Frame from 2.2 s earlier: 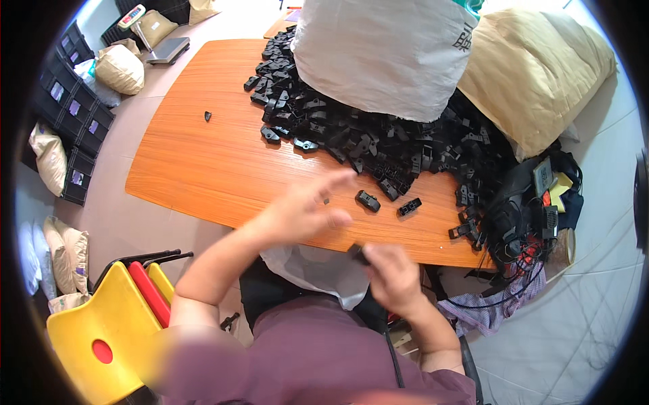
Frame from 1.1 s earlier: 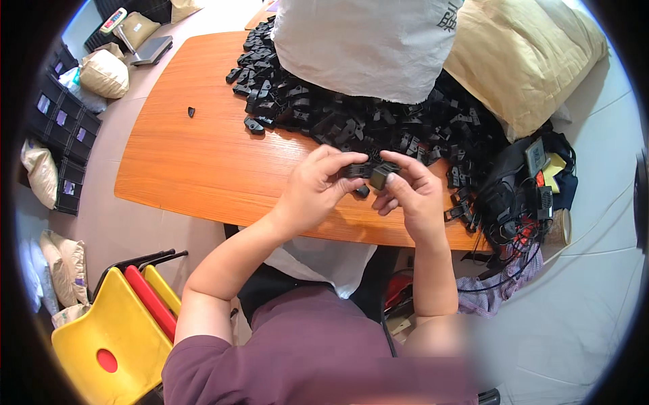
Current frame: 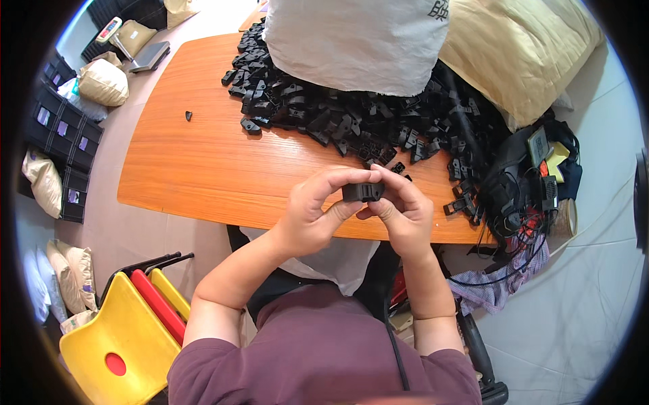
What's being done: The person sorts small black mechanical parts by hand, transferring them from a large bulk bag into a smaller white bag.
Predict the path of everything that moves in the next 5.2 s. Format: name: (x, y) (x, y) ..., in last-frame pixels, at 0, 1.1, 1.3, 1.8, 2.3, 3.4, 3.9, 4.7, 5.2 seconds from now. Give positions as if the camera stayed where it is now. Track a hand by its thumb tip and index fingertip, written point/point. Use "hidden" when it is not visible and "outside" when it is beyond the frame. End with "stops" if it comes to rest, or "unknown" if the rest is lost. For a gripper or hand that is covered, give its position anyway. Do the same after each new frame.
black plastic insert: hidden (301, 156) (349, 170) (341, 180) (355, 167) hidden hidden hidden hidden
black plastic housing: hidden (426, 155) (376, 170) (364, 183) (367, 170) hidden hidden hidden hidden
black plastic insert: hidden hidden hidden hidden hidden (337, 169) (368, 177) (331, 249) hidden
black plastic housing: hidden hidden hidden hidden hidden (420, 150) (386, 178) (331, 249) hidden
black plastic insert: (356, 187) (356, 187) (356, 187) (356, 187) (356, 187) (356, 187) (365, 180) (374, 173) (358, 176)
left hand: (356, 204)/(363, 170) (308, 167)/(312, 147) (344, 184)/(350, 155) (339, 191)/(354, 161) (364, 194)/(365, 150) (341, 181)/(339, 160) (375, 191)/(367, 168) (361, 181)/(373, 166) (351, 186)/(358, 163)
right hand: (370, 201)/(371, 167) (425, 160)/(430, 140) (386, 181)/(391, 147) (371, 194)/(369, 168) (376, 184)/(380, 157) (419, 154)/(428, 157) (381, 195)/(388, 165) (378, 229)/(377, 217) (403, 157)/(415, 137)

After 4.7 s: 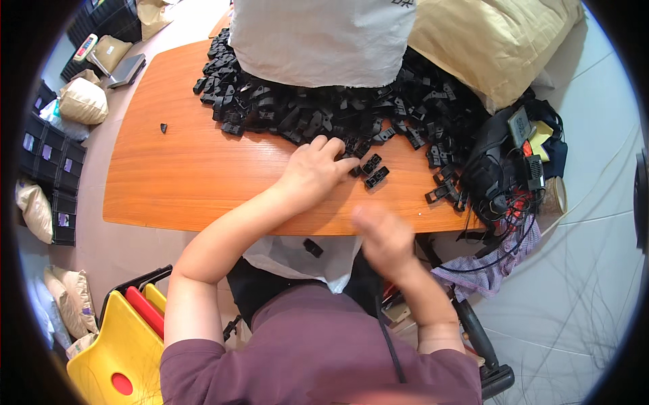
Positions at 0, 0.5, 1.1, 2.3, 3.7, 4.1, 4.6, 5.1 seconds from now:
black plastic insert: (350, 167) (333, 171) (347, 170) hidden hidden hidden hidden hidden
black plastic housing: hidden (395, 141) (360, 174) hidden hidden hidden hidden hidden
black plastic clip assembly: hidden hidden hidden (335, 163) (341, 223) hidden hidden hidden
black plastic insert: hidden hidden hidden hidden hidden (314, 126) (301, 144) (301, 157)
left hand: (339, 176)/(350, 159) (328, 182)/(333, 158) (343, 184)/(337, 148) (325, 171)/(325, 162) (338, 191)/(338, 154) (312, 138)/(313, 121) (301, 151)/(302, 136) (299, 168)/(294, 155)
right hand: (359, 223)/(356, 211) (379, 148)/(390, 127) (380, 172)/(369, 158) (413, 142)/(421, 140) (352, 232)/(355, 214) (434, 154)/(445, 147) (436, 81)/(451, 74) (410, 92)/(424, 89)

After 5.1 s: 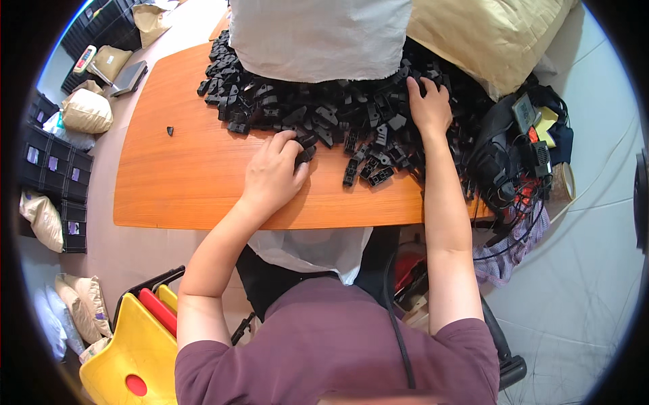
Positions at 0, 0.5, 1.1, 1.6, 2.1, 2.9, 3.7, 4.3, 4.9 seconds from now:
black plastic insert: (304, 153) (287, 144) (326, 168) (338, 170) (341, 199) hidden hidden hidden hidden
black plastic housing: hidden hidden (347, 166) (349, 173) (353, 202) hidden hidden hidden hidden
black plastic insert: hidden hidden hidden hidden hidden (326, 164) (338, 191) (337, 206) (341, 204)
black plastic housing: hidden hidden hidden hidden hidden (391, 150) (350, 188) (349, 207) (354, 205)
left hand: (303, 163)/(297, 151) (292, 153)/(287, 142) (330, 181)/(334, 156) (337, 182)/(341, 155) (337, 207)/(339, 160) (322, 169)/(324, 140) (335, 166)/(346, 167) (342, 223)/(340, 157) (343, 224)/(337, 164)
right hand: (408, 81)/(422, 78) (389, 136)/(398, 122) (363, 154)/(359, 154) (364, 156)/(364, 167) (356, 205)/(356, 190) (392, 155)/(396, 144) (362, 185)/(350, 175) (353, 221)/(351, 189) (356, 218)/(355, 186)

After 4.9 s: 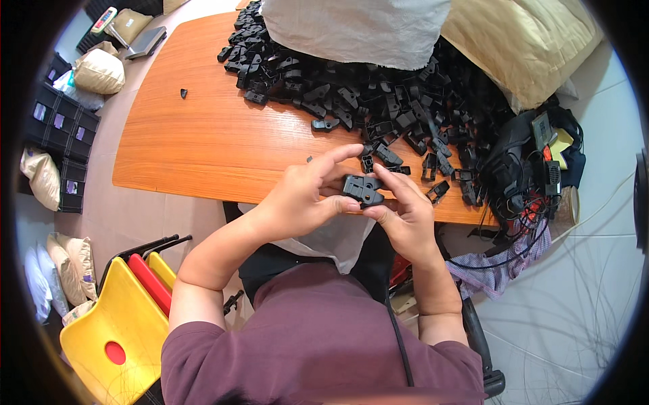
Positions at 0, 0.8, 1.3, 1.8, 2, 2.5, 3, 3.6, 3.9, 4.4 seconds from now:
black plastic insert: (324, 125) (321, 128) (344, 140) (344, 139) (347, 139) (352, 191) hidden hidden hidden hidden
black plastic housing: hidden hidden (371, 121) (362, 142) (361, 141) (362, 198) hidden hidden hidden hidden
black plastic insert: hidden hidden hidden hidden hidden (309, 118) (315, 119) (321, 121) (354, 131) (364, 135)
black plastic housing: hidden hidden hidden hidden hidden hidden hidden (420, 117) (381, 141) (371, 140)
left hand: (354, 209)/(357, 146) (322, 136)/(323, 118) (342, 144)/(350, 128) (346, 153)/(347, 128) (350, 152)/(350, 126) (347, 201)/(350, 162) (311, 127)/(310, 114) (327, 131)/(317, 118) (364, 147)/(345, 135) (374, 153)/(365, 139)
right hand: (368, 205)/(372, 172) (385, 144)/(378, 134) (362, 131)/(375, 120) (362, 158)/(372, 130) (357, 160)/(367, 131) (355, 216)/(359, 181) (376, 188)/(383, 174) (414, 121)/(422, 109) (385, 134)/(374, 117) (383, 144)/(379, 119)

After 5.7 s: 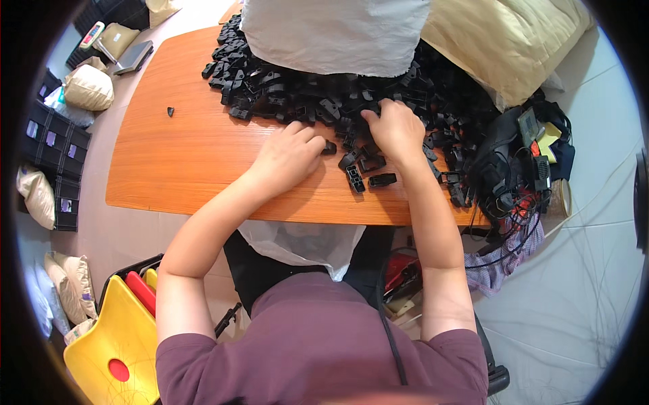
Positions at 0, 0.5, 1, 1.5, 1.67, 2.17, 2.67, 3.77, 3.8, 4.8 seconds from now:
black plastic insert: (328, 148) (318, 143) (330, 153) (332, 157) (333, 175) (322, 242) hidden hidden hidden hidden
black plastic housing: hidden (337, 142) (347, 150) (344, 162) (348, 179) (330, 242) hidden hidden hidden hidden
black plastic insert: hidden hidden hidden hidden hidden hidden (298, 123) (341, 136) (340, 135) (330, 238)
black plastic housing: hidden hidden hidden hidden hidden hidden hidden (352, 141) (351, 140) (336, 239)
left hand: (314, 154)/(315, 145) (323, 155)/(317, 116) (332, 164)/(320, 119) (331, 164)/(317, 122) (329, 179)/(325, 134) (296, 127)/(296, 106) (295, 122)/(297, 112) (347, 157)/(347, 124) (348, 156)/(346, 123) (303, 171)/(299, 139)
right hand: (370, 114)/(382, 111) (345, 156)/(341, 127) (356, 167)/(361, 141) (347, 176)/(344, 154) (344, 184)/(344, 159) (331, 247)/(336, 234) (384, 107)/(391, 96) (362, 157)/(365, 130) (363, 154)/(365, 129) (339, 247)/(340, 231)

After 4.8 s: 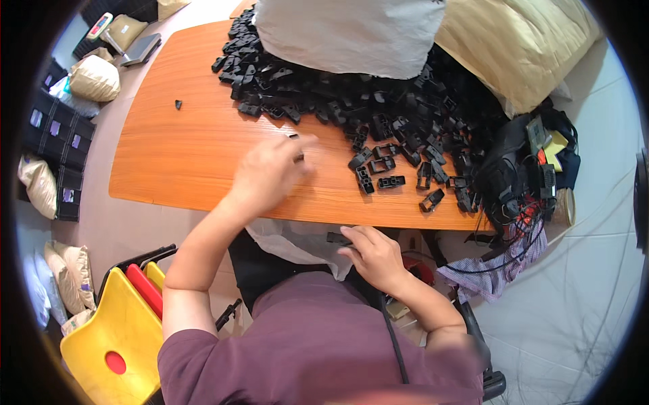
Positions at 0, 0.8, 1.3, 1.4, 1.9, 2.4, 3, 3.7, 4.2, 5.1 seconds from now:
black plastic insert: hidden (341, 157) (341, 173) (350, 169) (358, 193) (332, 241) hidden hidden hidden hidden
black plastic housing: hidden (374, 157) (353, 175) (363, 169) (372, 195) (337, 242) hidden hidden hidden hidden
black plastic insert: hidden hidden hidden hidden hidden hidden (357, 140) (365, 150) (369, 160) (341, 237)
black plastic housing: hidden hidden hidden hidden (417, 182) (417, 182) (411, 160) (380, 159) (382, 161) (349, 242)
left hand: (311, 169)/(308, 138) (345, 170)/(349, 148) (340, 181)/(358, 153) (354, 194)/(365, 143) (360, 207)/(363, 148) (348, 169)/(354, 146) (358, 155)/(346, 138) (374, 152)/(376, 142) (362, 160)/(371, 143) (338, 192)/(347, 161)
right hand: (344, 247)/(346, 231) (382, 169)/(386, 143) (364, 188)/(361, 165) (363, 189)/(358, 166) (369, 208)/(373, 174) (344, 255)/(345, 240) (404, 168)/(415, 143) (380, 179)/(396, 151) (375, 180)/(391, 151) (348, 249)/(351, 233)

